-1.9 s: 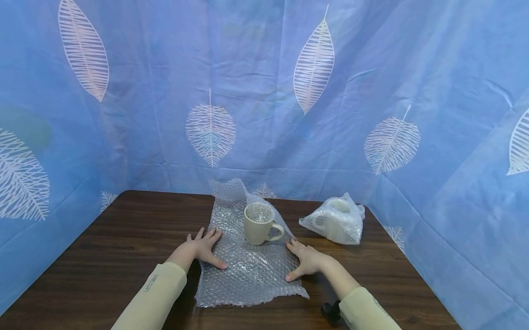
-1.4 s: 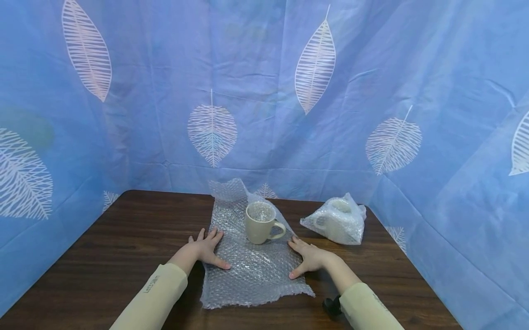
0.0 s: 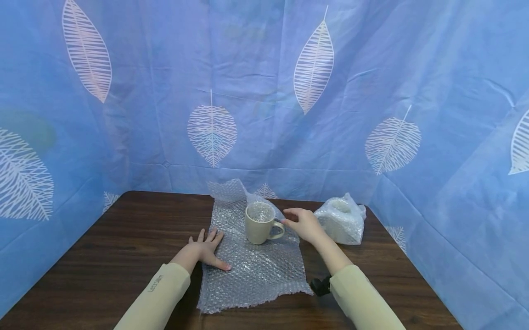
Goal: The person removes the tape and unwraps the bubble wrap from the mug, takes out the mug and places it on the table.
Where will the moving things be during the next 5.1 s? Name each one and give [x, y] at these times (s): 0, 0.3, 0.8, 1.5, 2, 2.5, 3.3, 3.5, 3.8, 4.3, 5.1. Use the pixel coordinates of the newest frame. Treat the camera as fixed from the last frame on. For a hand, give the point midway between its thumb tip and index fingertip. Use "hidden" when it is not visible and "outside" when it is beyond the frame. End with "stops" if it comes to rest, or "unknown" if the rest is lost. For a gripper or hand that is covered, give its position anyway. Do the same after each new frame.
right hand: [287, 216] [283, 211] [280, 215] [283, 216] [292, 208] [294, 202] [289, 232] [286, 235] [285, 238] [285, 244] [292, 254]

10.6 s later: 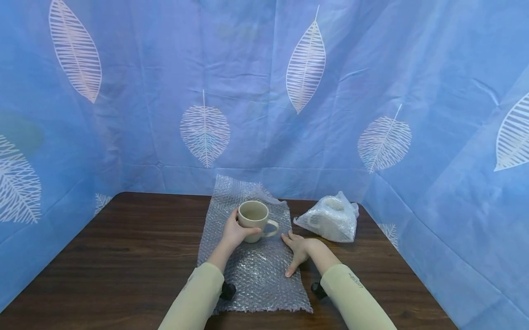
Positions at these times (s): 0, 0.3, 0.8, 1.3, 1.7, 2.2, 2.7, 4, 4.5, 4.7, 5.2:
beige ceramic mug: [253, 222] [251, 220] [248, 216] [243, 214] [230, 211] [218, 209] [207, 208] [177, 212] [171, 213] [169, 215] [167, 216]
left hand: [257, 216] [256, 214] [252, 211] [246, 209] [234, 206] [221, 204] [210, 203] [179, 207] [173, 209] [171, 211] [169, 213]

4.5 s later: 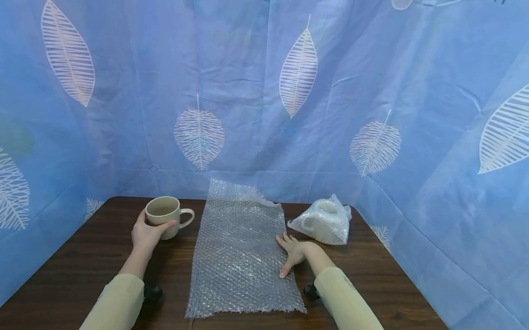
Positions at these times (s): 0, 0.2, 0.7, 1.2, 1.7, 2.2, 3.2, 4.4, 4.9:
left hand: [167, 213] [165, 214] [162, 217] [162, 217] [162, 220] [159, 220] [168, 205] [223, 207] [242, 212]

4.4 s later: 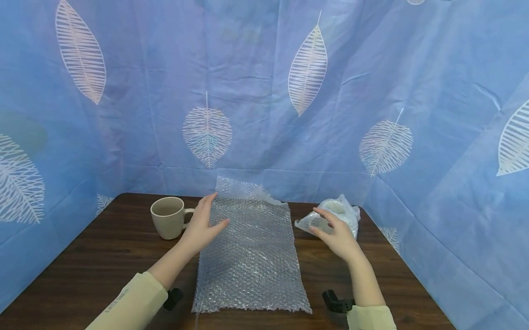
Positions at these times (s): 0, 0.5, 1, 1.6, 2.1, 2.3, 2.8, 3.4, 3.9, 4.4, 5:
left hand: [230, 205] [249, 210] [262, 211] [283, 211] [292, 215] [298, 218] [309, 224] [311, 227] [316, 231] stops
right hand: [317, 217] [333, 214] [345, 214] [360, 216] [365, 223] [365, 225] [359, 226] [352, 230] stops

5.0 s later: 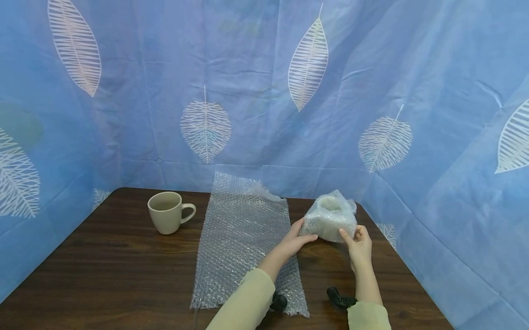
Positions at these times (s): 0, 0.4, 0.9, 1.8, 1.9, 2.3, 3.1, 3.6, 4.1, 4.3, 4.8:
bubble-wrapped mug: [330, 217] [331, 212] [326, 207] [304, 200] [301, 199] [290, 199] [270, 205] [261, 211] [258, 214] [257, 216] [256, 220]
left hand: [317, 225] [318, 217] [312, 212] [288, 203] [285, 203] [273, 203] [253, 206] [246, 212] [242, 216] [242, 218] [242, 222]
right hand: [350, 228] [351, 223] [348, 217] [326, 212] [323, 212] [313, 213] [292, 220] [283, 225] [279, 225] [279, 227] [277, 229]

